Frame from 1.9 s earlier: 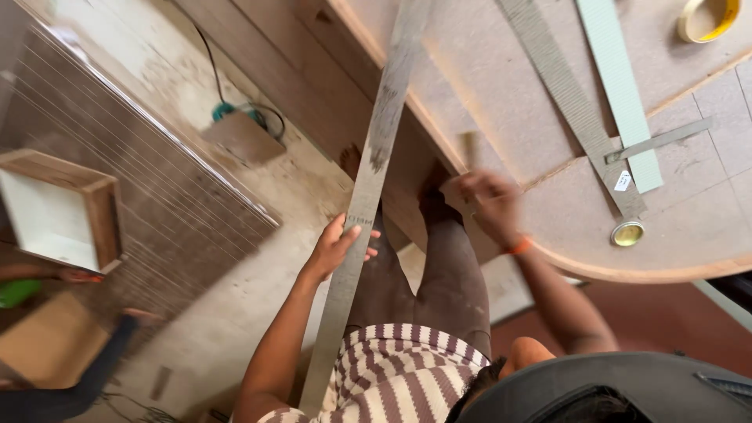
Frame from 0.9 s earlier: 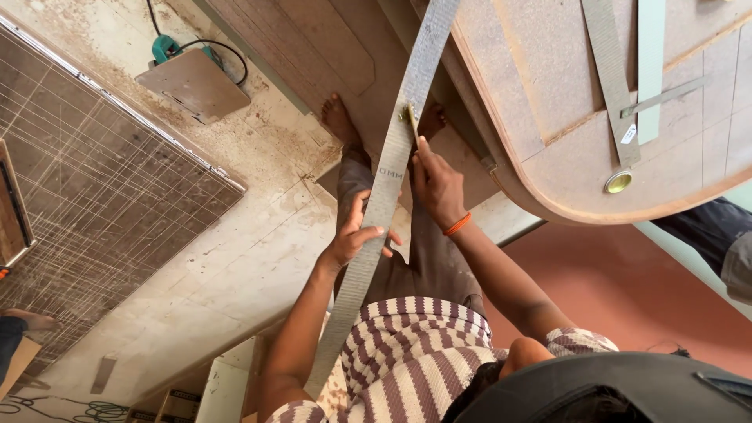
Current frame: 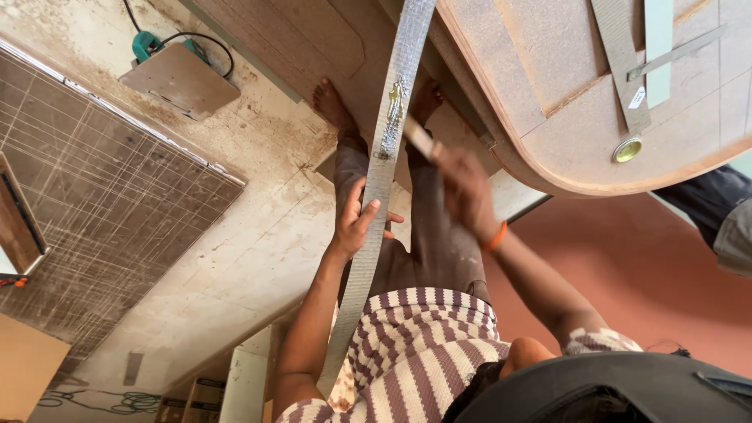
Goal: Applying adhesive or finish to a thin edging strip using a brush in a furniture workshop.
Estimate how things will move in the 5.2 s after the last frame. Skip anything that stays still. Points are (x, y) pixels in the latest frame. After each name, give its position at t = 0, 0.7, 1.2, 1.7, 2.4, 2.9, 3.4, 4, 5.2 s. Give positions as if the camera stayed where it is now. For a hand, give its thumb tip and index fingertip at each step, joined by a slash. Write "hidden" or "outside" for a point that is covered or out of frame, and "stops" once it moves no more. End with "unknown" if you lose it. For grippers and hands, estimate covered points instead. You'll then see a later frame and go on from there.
long grey edging strip: (387, 141) (388, 156) (387, 157) (391, 154) (382, 159) (383, 156) (394, 148) (396, 155) (387, 167)
small wooden glue brush: (421, 139) (399, 116) (400, 116) (414, 69) (380, 193) (391, 189) (411, 99) (393, 177) (372, 224)
left hand: (377, 202)/(376, 176) (382, 200)/(377, 168) (381, 200)/(376, 167) (373, 224)/(374, 194) (370, 234)/(367, 196) (375, 225)/(370, 191) (371, 247)/(368, 204) (372, 240)/(369, 204) (369, 257)/(369, 231)
right hand: (444, 171)/(430, 151) (435, 138)/(413, 120) (419, 150)/(411, 130) (440, 103)/(427, 81) (417, 205)/(394, 189) (417, 209)/(403, 192) (436, 129)/(425, 108) (417, 202)/(407, 183) (407, 238)/(384, 223)

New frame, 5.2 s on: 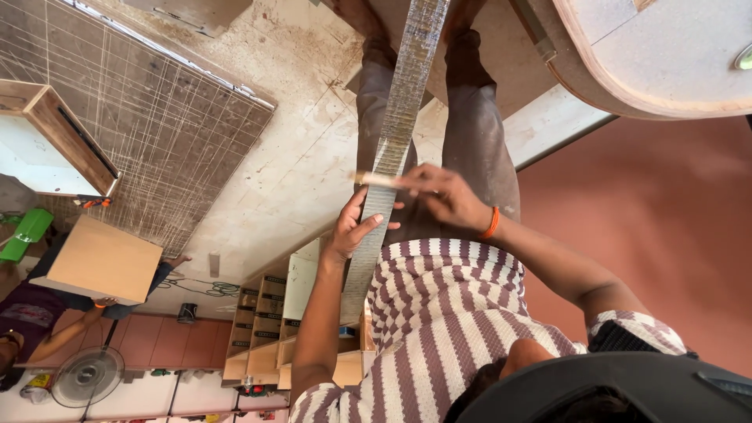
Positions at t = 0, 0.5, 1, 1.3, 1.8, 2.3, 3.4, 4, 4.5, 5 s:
long grey edging strip: (403, 106) (400, 110) (405, 113) (404, 110) (404, 111) (403, 110) (415, 72) (403, 84) (406, 85) (405, 93)
small wooden glue brush: (383, 180) (403, 156) (395, 153) (379, 158) (390, 150) (406, 188) outside (445, 78) outside (439, 65)
left hand: (380, 214)/(383, 182) (380, 219)/(380, 181) (382, 214)/(383, 181) (383, 213)/(383, 179) (382, 213)/(383, 181) (381, 214)/(381, 178) (375, 232)/(373, 193) (372, 234)/(369, 190) (376, 228)/(371, 187) (374, 228)/(370, 185)
right hand: (424, 193)/(395, 181) (437, 184)/(416, 168) (429, 178)/(410, 171) (421, 167)/(400, 153) (419, 174)/(403, 163) (444, 203)/(422, 187) outside (472, 113)/(460, 88) outside (476, 86)/(457, 66)

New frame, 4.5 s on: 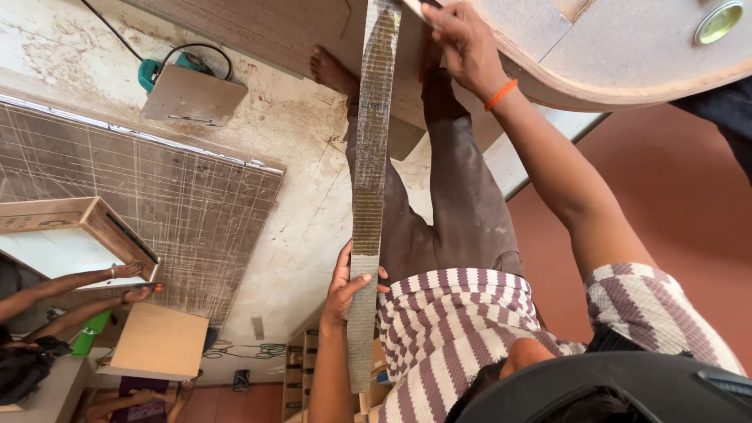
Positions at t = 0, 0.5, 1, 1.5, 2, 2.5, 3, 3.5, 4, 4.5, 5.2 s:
small wooden glue brush: (416, 7) (392, 120) (389, 1) (386, 7) (423, 23) (417, 18) (406, 22) (372, 57) (419, 12) (386, 12) (423, 11)
right hand: (442, 32)/(426, 10) (431, 129)/(408, 118) (437, 15)/(412, 6) (437, 31)/(408, 22) (443, 45)/(431, 26) (453, 37)/(438, 17) (456, 41)/(427, 24) (417, 62)/(396, 51) (455, 13)/(442, 6) (425, 15)/(413, 10) (445, 25)/(431, 8)

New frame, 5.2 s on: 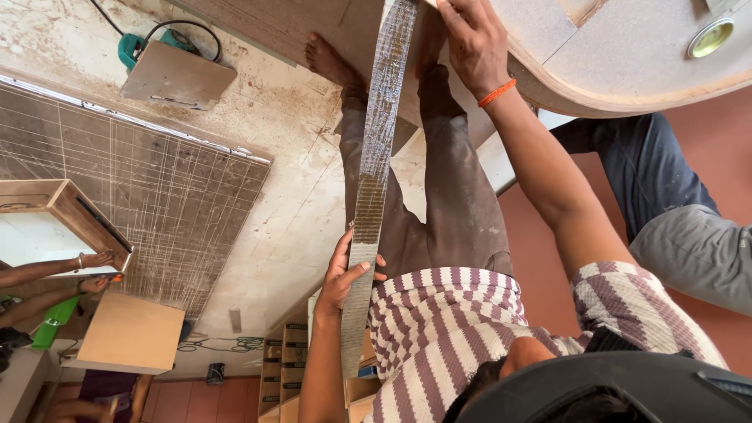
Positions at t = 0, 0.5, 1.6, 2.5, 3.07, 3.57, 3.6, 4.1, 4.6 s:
long grey edging strip: (378, 135) (377, 153) (381, 155) (380, 137) (380, 140) (381, 130) (383, 130) (379, 126) (379, 125)
small wooden glue brush: (432, 4) (406, 100) (411, 148) (422, 4) (432, 2) outside outside hidden hidden
right hand: (454, 19)/(441, 1) (430, 116)/(424, 107) (429, 173)/(423, 162) (444, 24)/(437, 9) (445, 27)/(437, 16) (454, 17)/(445, 9) (458, 6)/outside (454, 6)/outside (462, 5)/outside

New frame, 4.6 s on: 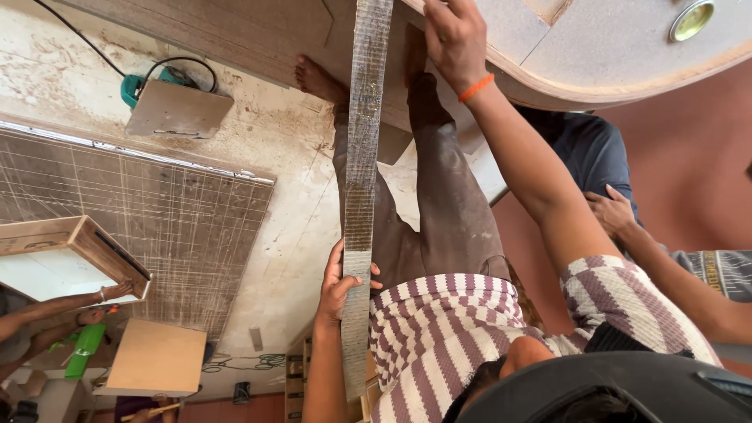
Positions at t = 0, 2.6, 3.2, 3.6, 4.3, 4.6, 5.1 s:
long grey edging strip: (363, 141) hidden hidden hidden (331, 162) (330, 192) (354, 220)
small wooden glue brush: hidden hidden outside outside (353, 204) (341, 222) (362, 238)

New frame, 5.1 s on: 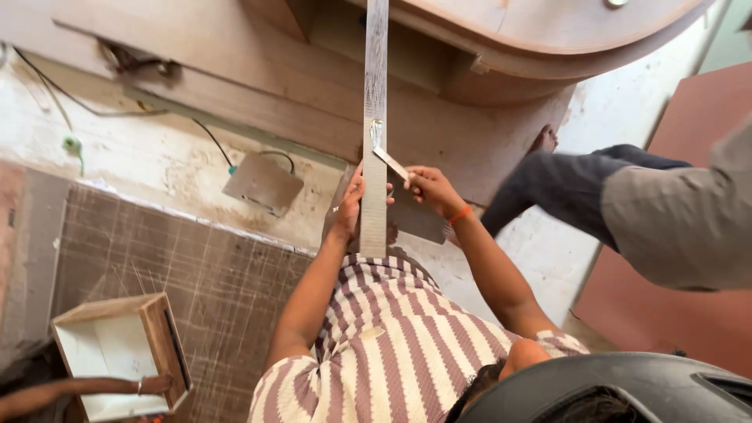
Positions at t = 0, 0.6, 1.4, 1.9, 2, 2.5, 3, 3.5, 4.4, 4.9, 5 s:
long grey edging strip: (376, 82) (384, 71) (380, 109) (386, 115) (386, 114) (387, 115) (382, 105) (384, 107) (385, 120) stops
small wooden glue brush: (394, 165) (390, 201) (392, 118) (384, 135) (381, 140) (380, 121) (386, 116) (388, 110) (394, 136) (404, 178) (398, 138)
left hand: (362, 177)/(369, 157) (361, 160)/(377, 155) (364, 93)/(394, 94) (371, 92)/(395, 94) (372, 91)/(396, 93) (373, 92)/(398, 95) (367, 85)/(395, 87) (370, 87)/(396, 90) stops
right hand: (414, 171)/(405, 167) (402, 211)/(392, 212) (416, 126)/(407, 114) (407, 144)/(396, 131) (405, 146)/(394, 133) (404, 132)/(393, 120) (405, 128)/(398, 113) (414, 120)/(405, 108) (406, 145)/(402, 134) (421, 173)/(416, 166) (421, 143)/(415, 133)

